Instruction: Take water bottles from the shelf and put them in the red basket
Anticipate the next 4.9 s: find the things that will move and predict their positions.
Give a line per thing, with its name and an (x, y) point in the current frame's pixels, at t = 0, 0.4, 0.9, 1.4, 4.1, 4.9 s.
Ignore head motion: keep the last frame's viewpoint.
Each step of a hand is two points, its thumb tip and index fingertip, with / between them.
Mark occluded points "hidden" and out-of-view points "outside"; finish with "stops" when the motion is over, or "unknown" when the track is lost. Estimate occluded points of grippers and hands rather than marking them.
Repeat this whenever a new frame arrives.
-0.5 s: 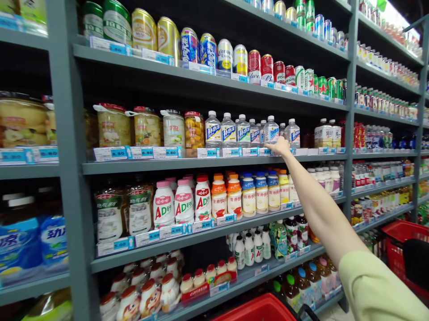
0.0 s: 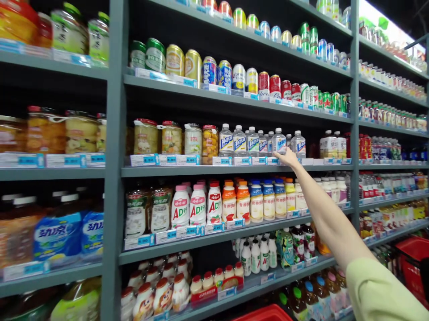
right hand: (273, 153)/(282, 149) (303, 285)/(295, 274) outside outside outside outside

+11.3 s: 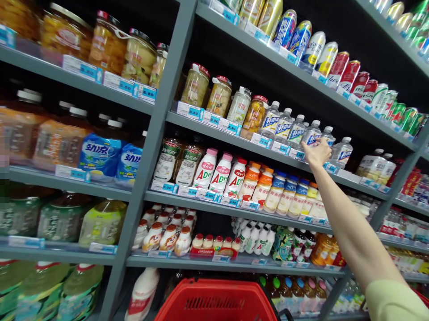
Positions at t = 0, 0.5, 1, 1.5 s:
right hand: (303, 143)/(315, 140) (305, 167)/(304, 165) outside outside

